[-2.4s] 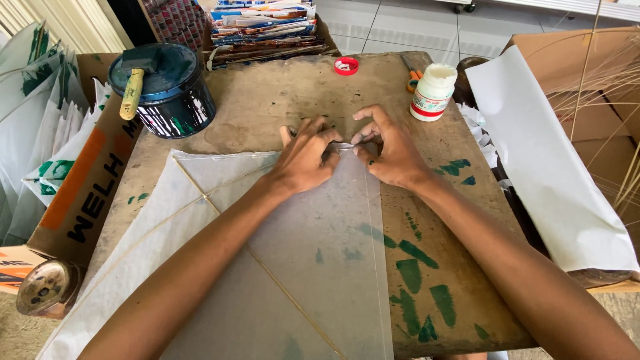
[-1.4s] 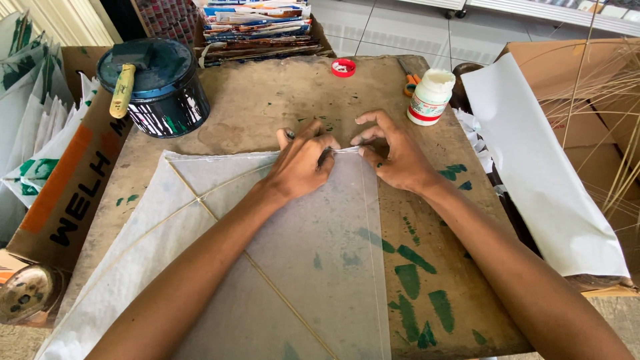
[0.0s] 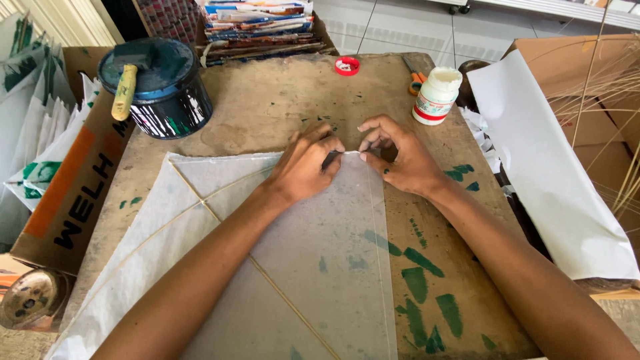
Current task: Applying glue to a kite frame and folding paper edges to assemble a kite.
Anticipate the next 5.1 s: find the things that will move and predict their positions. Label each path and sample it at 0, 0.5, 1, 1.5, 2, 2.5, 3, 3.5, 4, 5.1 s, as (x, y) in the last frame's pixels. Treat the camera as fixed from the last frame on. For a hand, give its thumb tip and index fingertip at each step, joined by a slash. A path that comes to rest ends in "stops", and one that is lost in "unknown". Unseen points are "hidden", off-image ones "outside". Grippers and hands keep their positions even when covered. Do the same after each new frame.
left hand: (338, 156)/(339, 152) (339, 157)/(339, 155) (338, 159)/(339, 160) (339, 157)/(340, 158) (338, 158)/(340, 158) (337, 159)/(342, 159) (338, 158)/(341, 158) (338, 158)/(341, 160) (337, 160)/(341, 161) (337, 171)/(351, 164)
right hand: (365, 157)/(359, 129) (363, 156)/(356, 133) (363, 158)/(354, 134) (373, 158)/(362, 129) (370, 158)/(358, 129) (371, 159)/(356, 131) (372, 155)/(358, 131) (372, 156)/(358, 133) (373, 157)/(358, 132) (394, 153)/(369, 122)

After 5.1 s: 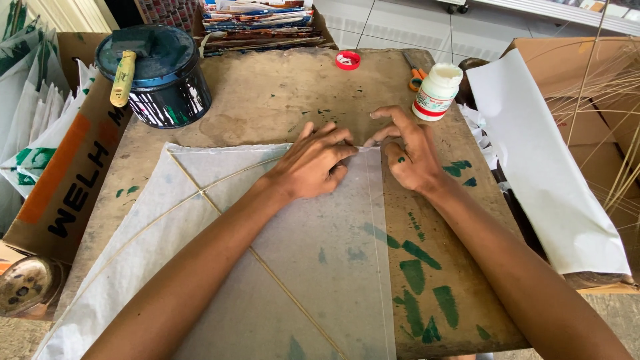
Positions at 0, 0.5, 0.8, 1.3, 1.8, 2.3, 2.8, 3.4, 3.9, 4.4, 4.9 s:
left hand: (337, 164)/(351, 158) (339, 164)/(349, 159) (338, 164)/(347, 160) (338, 166)/(350, 154) (314, 155)/(314, 149) (313, 154)/(315, 151) (312, 154)/(310, 156) (321, 152)/(322, 156) (320, 154)/(320, 160) (320, 155)/(320, 161) (306, 158)/(319, 147)
right hand: (394, 147)/(371, 116) (398, 141)/(375, 117) (404, 138)/(384, 111) (386, 147)/(370, 114) (349, 160)/(340, 126) (344, 159)/(337, 130) (351, 155)/(337, 127) (355, 157)/(339, 129) (354, 159)/(338, 131) (353, 157)/(337, 129) (355, 162)/(335, 130)

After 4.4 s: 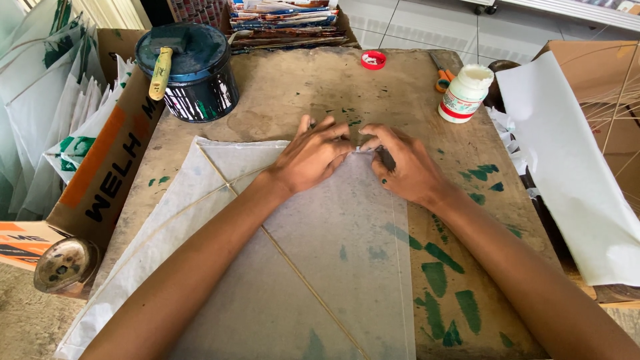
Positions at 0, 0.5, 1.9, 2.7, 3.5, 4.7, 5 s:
left hand: (344, 153)/(343, 159) (329, 156)/(342, 145) (292, 158)/(293, 142) (275, 160)/(278, 144) (240, 176)/(237, 146) (236, 183)/(220, 148) (235, 183)/(216, 148)
right hand: (377, 156)/(362, 128) (379, 161)/(361, 128) (328, 156)/(315, 124) (300, 155)/(286, 120) (295, 158)/(276, 128) (296, 161)/(271, 136) (295, 159)/(272, 137)

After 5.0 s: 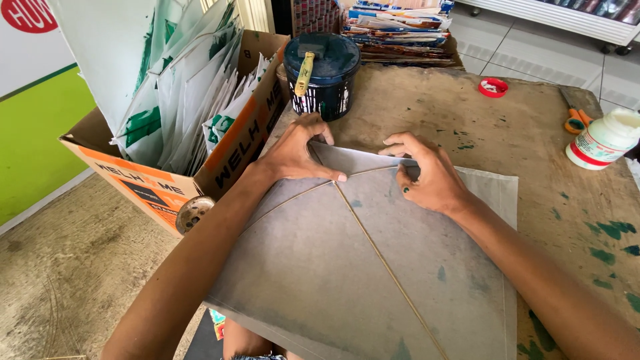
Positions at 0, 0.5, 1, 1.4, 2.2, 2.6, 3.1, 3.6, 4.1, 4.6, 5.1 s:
white paper kite with bamboo frame: (381, 255) (378, 255) (378, 255) (379, 255) (379, 256) (376, 257) (373, 252) (377, 257) (368, 257) (370, 262) (373, 269)
left hand: (341, 180)/(330, 146) (341, 180)/(330, 139) (339, 182)/(337, 150) (340, 182)/(336, 150) (338, 182)/(339, 141) (380, 177)/(389, 150) (381, 170)/(388, 143) (397, 170)/(395, 165) (391, 169)/(392, 165) (393, 174)/(396, 171) (375, 180)/(390, 181)
right hand: (401, 170)/(385, 146) (401, 171)/(385, 146) (401, 171)/(384, 147) (400, 172)/(383, 148) (403, 168)/(397, 134) (418, 172)/(420, 134) (441, 176)/(443, 137) (524, 188)/(502, 156) (518, 189)/(499, 161) (508, 186)/(496, 181) (517, 195)/(499, 185)

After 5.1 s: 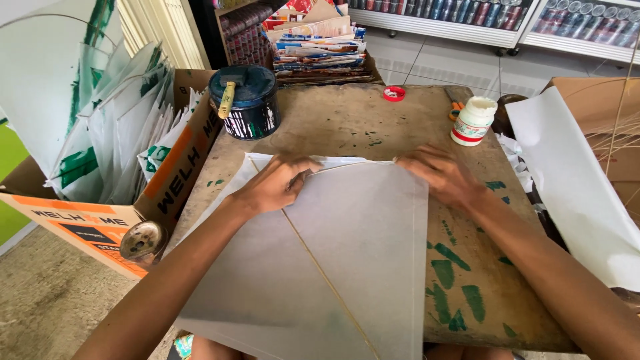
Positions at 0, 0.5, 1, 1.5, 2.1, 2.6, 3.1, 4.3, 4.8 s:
white paper kite with bamboo frame: (310, 254) (309, 247) (311, 256) (313, 262) (297, 248) (300, 143) (322, 123) (364, 84) (356, 88)
left hand: (302, 179)/(315, 178) (371, 200)/(385, 199) (401, 237)/(427, 245) (399, 247)/(409, 245) (418, 233)/(417, 232) (396, 140)/(416, 151) (457, 61)/(467, 73) (335, 189)/(348, 149) (303, 156)/(277, 123)
right hand: (405, 170)/(393, 165) (408, 168)/(402, 160) (409, 190)/(401, 153) (406, 174)/(399, 156) (393, 171)/(396, 143) (386, 161)/(389, 129) (392, 176)/(390, 139) (426, 197)/(436, 153) (442, 199)/(461, 147)

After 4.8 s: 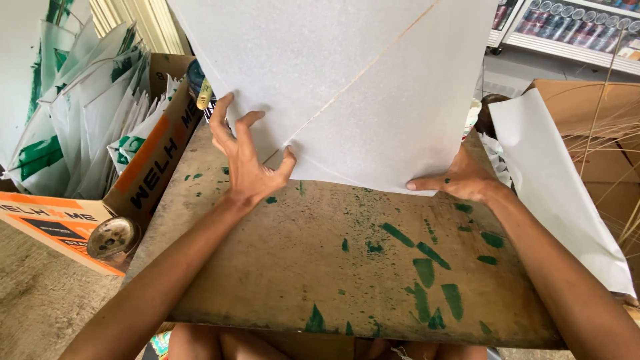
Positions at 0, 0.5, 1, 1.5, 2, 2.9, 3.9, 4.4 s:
white paper kite with bamboo frame: (345, 80) (356, 91) (357, 120) (352, 127) stops
left hand: (290, 149)/(264, 114) (286, 153)/(268, 127) (287, 176)/(286, 159) (290, 210)/(294, 185) (288, 207)/(296, 190) (282, 194)/(288, 193) (274, 192)/(282, 193) (289, 201)/(289, 192)
right hand: (428, 195)/(447, 144) (431, 188)/(437, 143) (424, 158)/(477, 107) (411, 160)/(443, 119) (334, 213)/(333, 188) (332, 200)/(326, 193) (362, 203)/(350, 199) (352, 209)/(341, 197)

